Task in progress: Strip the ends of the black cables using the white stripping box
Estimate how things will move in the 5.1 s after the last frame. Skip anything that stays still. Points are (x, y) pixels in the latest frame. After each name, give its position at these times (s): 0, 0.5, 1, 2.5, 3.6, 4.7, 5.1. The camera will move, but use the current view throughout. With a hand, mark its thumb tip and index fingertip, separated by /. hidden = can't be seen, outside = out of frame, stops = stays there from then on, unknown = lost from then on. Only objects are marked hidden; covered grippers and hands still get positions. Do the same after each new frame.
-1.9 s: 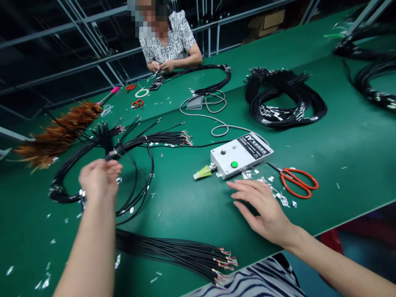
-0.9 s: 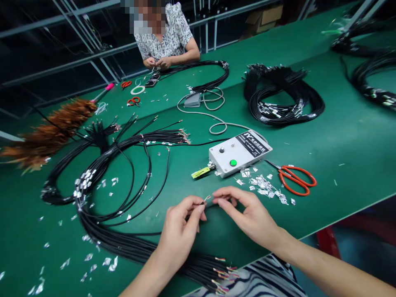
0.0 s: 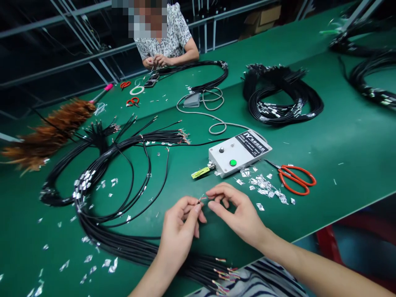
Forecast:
black cable with stripped end: (173, 226) (173, 227) (173, 229) (173, 229) (166, 210) stops
left hand: (205, 202)/(204, 210) (205, 202)/(201, 209) (203, 202)/(201, 203) (198, 197)/(196, 199) (190, 183)/(189, 189) (190, 175)/(191, 181) (191, 175)/(190, 181)
right hand: (210, 200)/(206, 195) (200, 200)/(204, 205) (200, 205)/(203, 211) (196, 199)/(202, 205) (208, 169)/(203, 168) (206, 167)/(208, 171) (232, 161)/(226, 161)

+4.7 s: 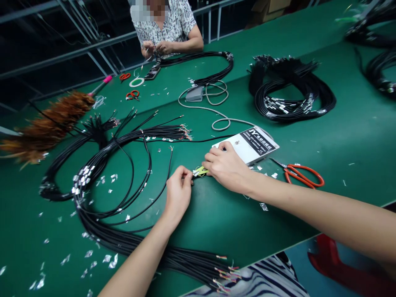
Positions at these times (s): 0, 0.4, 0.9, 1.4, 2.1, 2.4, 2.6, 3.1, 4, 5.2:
black cable with stripped end: (167, 208) (167, 208) (161, 206) (159, 202) stops
black cable with stripped end: hidden hidden hidden hidden (170, 231) (172, 222) (169, 217) (164, 224) (165, 224) (167, 227)
left hand: (192, 173)/(192, 179) (192, 174)/(192, 180) (186, 178)/(187, 184) (139, 165)/(134, 167) (196, 225)/(197, 229) (201, 214)/(201, 216) (200, 204)/(201, 206) (197, 197)/(195, 201) (196, 199)/(192, 202) (195, 196)/(193, 201)
right hand: (208, 165)/(210, 170) (237, 160)/(230, 160) (246, 172)/(243, 177) (235, 205)/(229, 206) (219, 217)/(212, 216) (215, 242)/(196, 240) (212, 264)/(197, 274) (207, 206)/(194, 193) (192, 196)/(193, 195) (200, 191)/(201, 194)

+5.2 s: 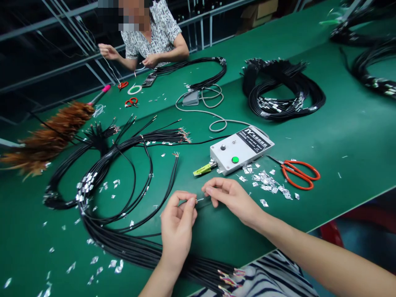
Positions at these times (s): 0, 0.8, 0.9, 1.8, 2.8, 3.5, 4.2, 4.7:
black cable with stripped end: (171, 226) (171, 228) (171, 228) (174, 225) (173, 223) (168, 209) stops
left hand: (196, 194)/(195, 200) (190, 200)/(190, 207) (190, 200)/(190, 207) (198, 197)/(196, 198) (199, 193)/(196, 199) (194, 174)/(189, 179) stops
right hand: (201, 189)/(203, 193) (194, 208)/(197, 209) (195, 210)/(197, 205) (198, 199)/(201, 205) (207, 190)/(210, 192) (207, 167)/(204, 168) (208, 168)/(207, 169) (207, 166)/(207, 170)

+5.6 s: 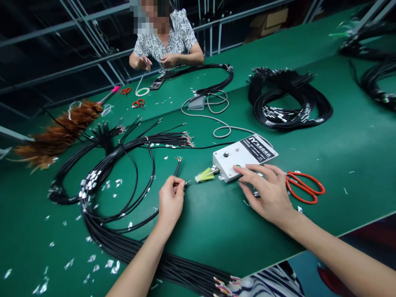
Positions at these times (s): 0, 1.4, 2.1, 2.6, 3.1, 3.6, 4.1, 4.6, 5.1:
black cable with stripped end: (163, 219) (167, 213) (168, 212) (164, 205) (164, 205) (164, 205) hidden hidden hidden
black cable with stripped end: hidden hidden hidden (193, 259) (187, 245) (182, 239) (180, 239) stops
left hand: (186, 182)/(183, 186) (193, 180)/(191, 184) (192, 180)/(190, 184) (132, 152)/(136, 152) (215, 241)/(219, 251) (209, 220)/(213, 226) (209, 218)/(210, 225) (209, 216)/(207, 222) (209, 213)/(207, 210)
right hand: (243, 181)/(240, 184) (207, 173)/(210, 177) (247, 179)/(244, 184) (244, 199)/(238, 200) (232, 220)/(225, 221) (221, 217)/(215, 213) (211, 207)/(211, 210) (208, 209)/(207, 205) (202, 213)/(208, 216)

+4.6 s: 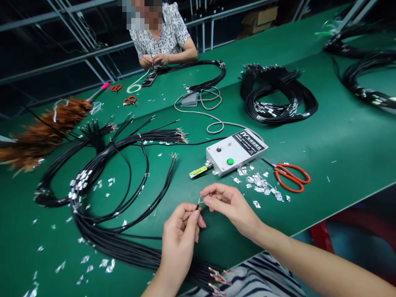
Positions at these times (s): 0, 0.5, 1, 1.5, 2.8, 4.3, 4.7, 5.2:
black cable with stripped end: (172, 233) (173, 235) (168, 233) (164, 225) (164, 208) (169, 231) (174, 228) (149, 186)
left hand: (202, 209)/(201, 215) (202, 206)/(201, 204) (197, 198)/(194, 206) (192, 195)/(190, 203) (189, 174)/(187, 178) (200, 208)/(192, 201) (193, 210)/(196, 214) (148, 163)/(141, 161)
right hand: (201, 201)/(200, 198) (195, 205)/(202, 209) (199, 205)/(199, 202) (202, 195)/(200, 191) (203, 167)/(205, 172) (196, 203)/(196, 205) (212, 182)/(212, 185) (220, 187)/(219, 194)

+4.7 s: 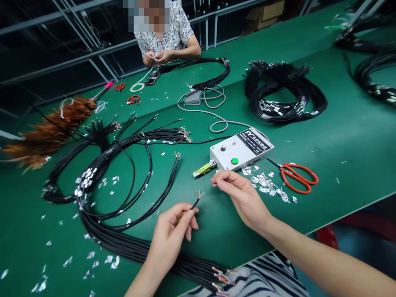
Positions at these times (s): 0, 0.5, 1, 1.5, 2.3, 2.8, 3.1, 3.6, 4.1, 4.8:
black cable with stripped end: (177, 227) (152, 184) (154, 201) stops
black cable with stripped end: hidden hidden (188, 264) (179, 223) (175, 229) (177, 230) (173, 229) (164, 213) (167, 206) (167, 206)
left hand: (197, 209)/(200, 214) (151, 162)/(145, 159) (197, 269)/(206, 269) (209, 207)/(210, 213) (208, 200)/(207, 191) (199, 200)/(202, 206) (199, 195)/(199, 204) (190, 180)/(188, 184) (192, 175)/(190, 179) (192, 174)/(191, 178)
right hand: (216, 181)/(216, 185) (224, 187)/(223, 193) (223, 190)/(223, 196) (218, 196)/(213, 198) (200, 200)/(205, 202) (207, 196)/(205, 201) (201, 199)/(205, 201) (206, 172)/(203, 168) (205, 165)/(208, 170) (244, 171)/(241, 175)

